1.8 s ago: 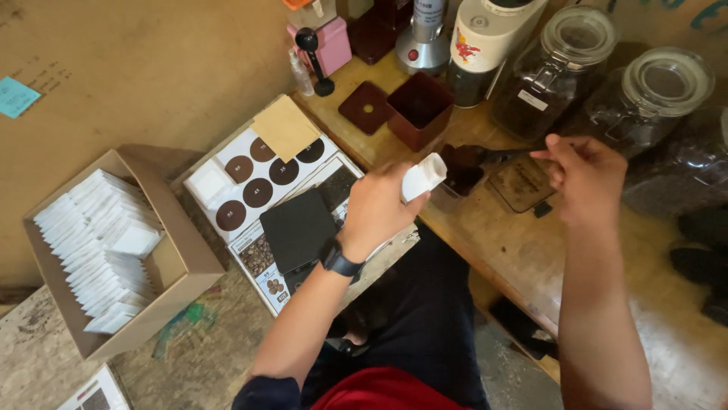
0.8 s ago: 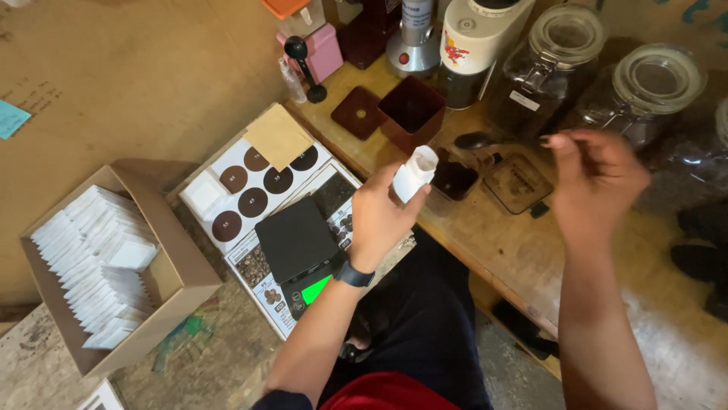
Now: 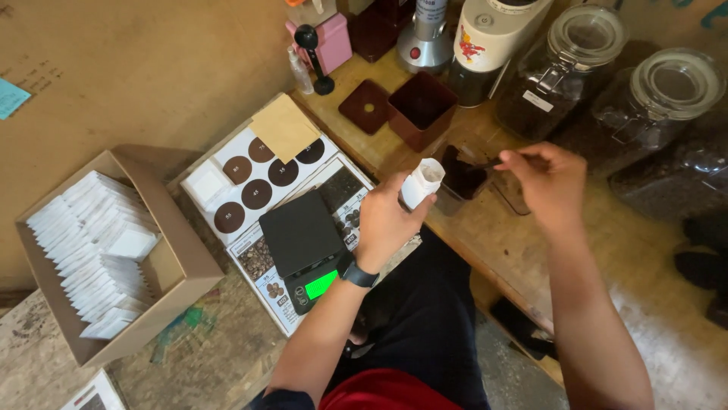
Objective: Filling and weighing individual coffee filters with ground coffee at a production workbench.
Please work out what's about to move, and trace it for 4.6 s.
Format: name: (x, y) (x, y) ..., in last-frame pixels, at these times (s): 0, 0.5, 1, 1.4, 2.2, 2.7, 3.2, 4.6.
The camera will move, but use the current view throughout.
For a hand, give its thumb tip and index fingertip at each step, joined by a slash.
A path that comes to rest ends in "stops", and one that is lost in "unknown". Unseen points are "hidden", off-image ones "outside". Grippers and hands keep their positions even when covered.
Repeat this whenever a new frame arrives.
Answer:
white paper coffee filter bag: (421, 183) (435, 167) (462, 163) (423, 174) (297, 238) (279, 245) (290, 238) (383, 196)
dark long-handled spoon: (491, 165) (517, 151) (518, 152) (523, 146) (503, 166) (511, 166) hidden (504, 163)
left hand: (435, 198)/(414, 175) (438, 184)/(425, 155) (468, 179)/(450, 146) (433, 189)/(418, 165) (303, 257)/(289, 222) (278, 246)/(266, 225) (295, 259)/(276, 217) (387, 215)/(381, 187)
right hand: (500, 157)/(508, 159) (567, 136)/(569, 148) (554, 145)/(563, 143) (590, 148)/(594, 154) (549, 163)/(552, 167) (552, 169)/(542, 172) unknown

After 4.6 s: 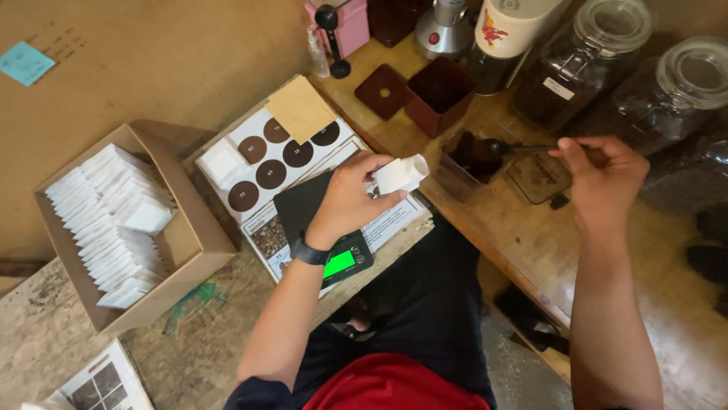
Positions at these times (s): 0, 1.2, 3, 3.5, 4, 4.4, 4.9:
white paper coffee filter bag: (400, 175) (446, 164) (308, 210) (292, 220) (307, 212) (315, 203) (390, 170)
dark long-handled spoon: (521, 148) (535, 144) hidden hidden hidden (490, 156) (519, 145)
left hand: (403, 194)/(399, 166) (449, 183)/(443, 154) (313, 229)/(298, 192) (272, 204)/(271, 204) (309, 231)/(293, 195) (316, 217)/(306, 187) (388, 186)/(383, 156)
right hand: (562, 137)/(568, 144) (589, 133)/(589, 142) unknown

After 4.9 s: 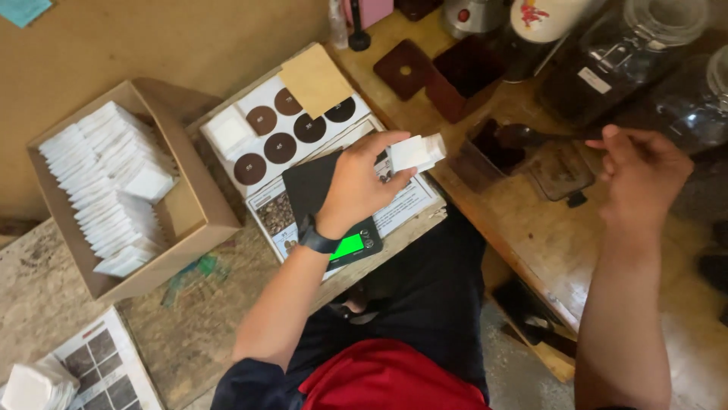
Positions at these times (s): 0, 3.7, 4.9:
white paper coffee filter bag: (415, 153) (321, 197) (302, 191)
dark long-handled spoon: (548, 137) (529, 155) (484, 168)
left hand: (411, 169)/(408, 136) (327, 216)/(312, 177) (313, 202)/(298, 184)
right hand: (608, 125)/(608, 135) (559, 151)/(567, 155) (311, 206)/(318, 186)

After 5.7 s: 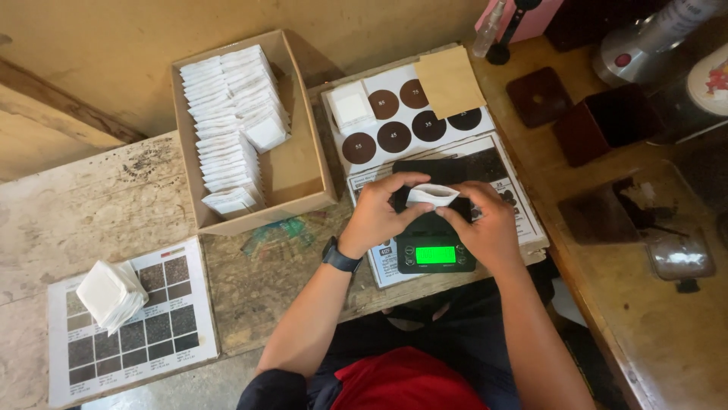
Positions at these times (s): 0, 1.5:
white paper coffee filter bag: (432, 197) (274, 135)
black digital scale: (435, 223) (416, 223)
left hand: (428, 205)/(429, 179) (269, 140)/(272, 118)
right hand: (436, 210)/(447, 192) (439, 251)/(443, 227)

